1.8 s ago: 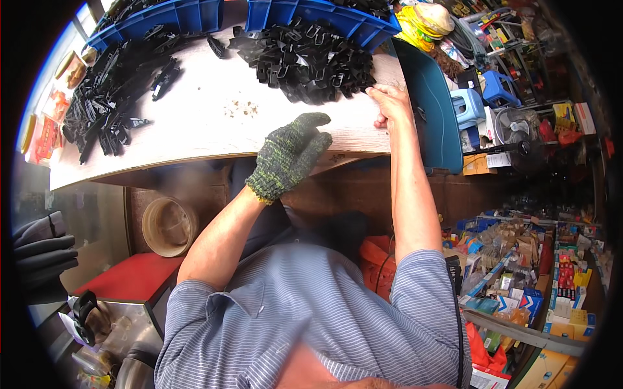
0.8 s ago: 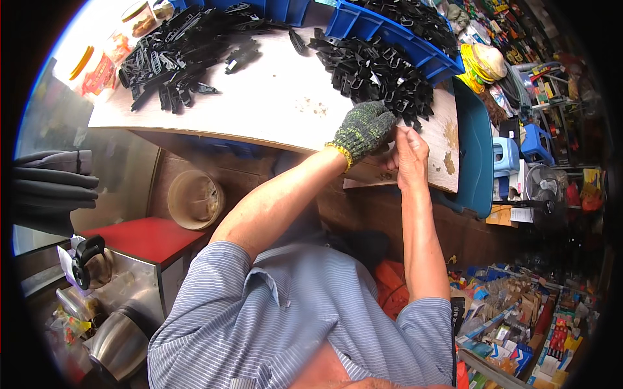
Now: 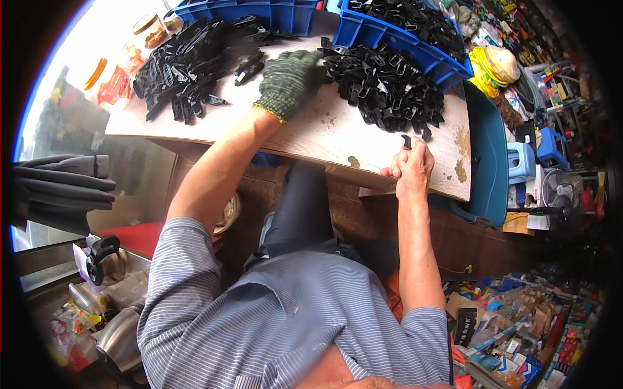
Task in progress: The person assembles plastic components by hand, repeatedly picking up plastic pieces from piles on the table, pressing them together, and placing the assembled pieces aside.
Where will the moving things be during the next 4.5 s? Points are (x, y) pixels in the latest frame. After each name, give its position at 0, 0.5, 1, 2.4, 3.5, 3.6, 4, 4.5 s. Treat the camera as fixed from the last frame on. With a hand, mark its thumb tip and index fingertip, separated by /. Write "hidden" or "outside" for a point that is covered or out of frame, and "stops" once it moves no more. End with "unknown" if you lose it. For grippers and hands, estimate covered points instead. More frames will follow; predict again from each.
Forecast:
long black plastic piece: (319, 73) (329, 89) (400, 150) hidden hidden hidden hidden hidden
long black plastic piece: (249, 69) (249, 69) (249, 69) (298, 74) (310, 88) (310, 88) (344, 114) (389, 151)
small black plastic clip: (426, 133) (426, 133) (426, 133) (426, 133) (402, 139) (401, 141) (398, 149) (407, 144)
left hand: (319, 69)/(320, 59) (321, 97)/(318, 91) (382, 157)/(392, 140) (299, 95)/(303, 84) (397, 142)/(399, 124) (396, 138)/(397, 124) (334, 94)/(322, 77) (374, 154)/(377, 143)
right hand: (418, 134)/(405, 151) (418, 138)/(405, 151) (418, 144)/(405, 148) (438, 135)/(440, 143) (409, 139)/(396, 140) (404, 139)/(393, 138) (409, 140)/(398, 152) (419, 141)/(404, 143)

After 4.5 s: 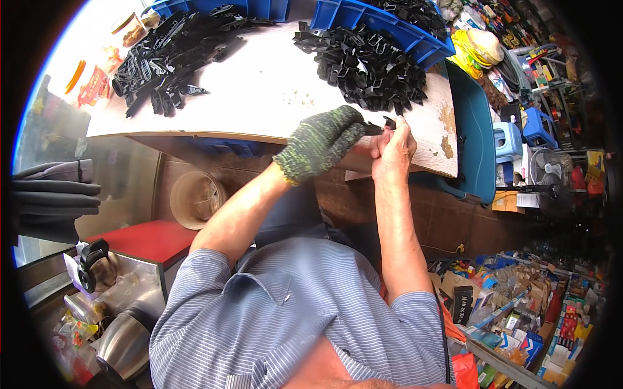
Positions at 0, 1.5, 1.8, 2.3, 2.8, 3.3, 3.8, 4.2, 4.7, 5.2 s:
small black plastic clip: hidden hidden hidden (398, 110) (394, 112) (384, 124) (393, 123) (396, 126) (391, 123) (388, 132)
long black plastic piece: (229, 49) (229, 49) (229, 49) (229, 49) (229, 49) (229, 49) (244, 55) (257, 61) (381, 131) (382, 137)
left hand: (356, 132)/(358, 121) (372, 137)/(373, 122) (373, 138)/(374, 123) (373, 136)/(374, 121) (392, 132)/(382, 118) (361, 123)/(357, 96) (265, 58)/(250, 52) (255, 65)/(249, 65) (367, 131)/(365, 125) (373, 125)/(375, 118)
right hand: (402, 117)/(387, 121) (398, 108)/(405, 115) (395, 109)/(399, 112) (401, 111)/(401, 113) (395, 116)/(392, 118) (397, 114)/(385, 130) (403, 116)/(395, 135) (408, 120)/(395, 138) (404, 119)/(387, 126) (400, 130)/(386, 140)

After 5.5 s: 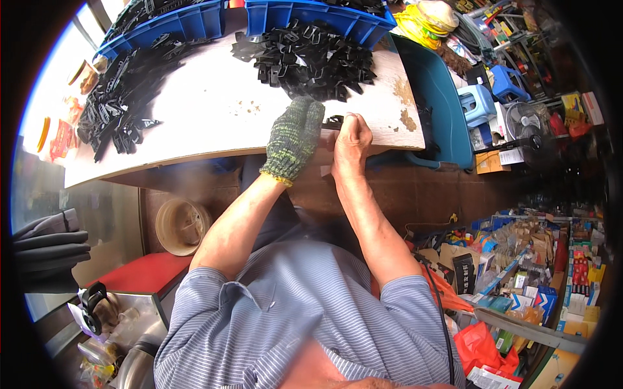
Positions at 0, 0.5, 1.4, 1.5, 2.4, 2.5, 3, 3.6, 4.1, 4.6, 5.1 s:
small black plastic clip: hidden hidden hidden hidden hidden hidden (334, 111) (348, 116) (338, 119) (327, 122) (318, 126)
left hand: (316, 120)/(318, 106) (333, 131)/(335, 116) (335, 142)/(333, 127) (334, 142)/(332, 129) (347, 123)/(337, 112) (339, 122)/(330, 110) (304, 121)/(300, 104) (318, 132)/(312, 112) (322, 130)/(313, 110) (323, 138)/(314, 125) (154, 119)/(147, 98)
right hand: (349, 112)/(339, 129) (350, 115)/(344, 128) (340, 96)/(350, 100) (340, 95)/(350, 98) (348, 99)/(344, 104) (348, 101)/(347, 108) (336, 109)/(346, 103) (340, 106)/(351, 105) (346, 108)/(352, 111) (328, 108)/(324, 116) (324, 113)/(324, 131)

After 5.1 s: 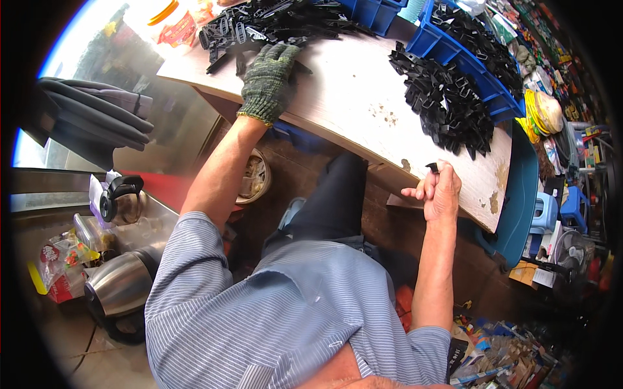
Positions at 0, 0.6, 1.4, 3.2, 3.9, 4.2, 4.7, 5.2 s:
long black plastic piece: hidden hidden hidden (398, 126) (430, 167) (430, 168) (430, 171) (432, 175)
long black plastic piece: (302, 68) (342, 76) hidden (353, 77) stops
left hand: (291, 69)/(295, 46) (341, 65)/(344, 48) (366, 68)/(367, 54) (394, 130)/(387, 121) (422, 159)/(422, 153) (431, 164)/(434, 151) (425, 160)/(427, 154) (430, 164)/(431, 157)
right hand: (442, 159)/(434, 174) (440, 160)/(432, 171) (441, 159)/(431, 169) (450, 162)/(436, 168) (450, 168)/(438, 170) stops

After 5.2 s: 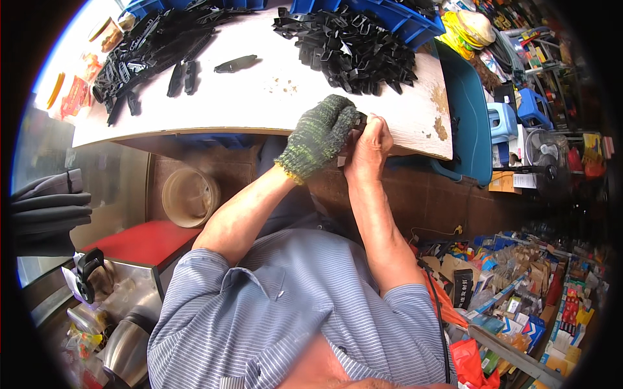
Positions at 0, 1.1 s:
small black plastic clip: (362, 119) (369, 135)
long black plastic piece: (357, 124) (358, 142)
left hand: (349, 115)/(349, 107) (255, 59)/(248, 43)
right hand: (374, 115)/(361, 115) (381, 120)/(367, 132)

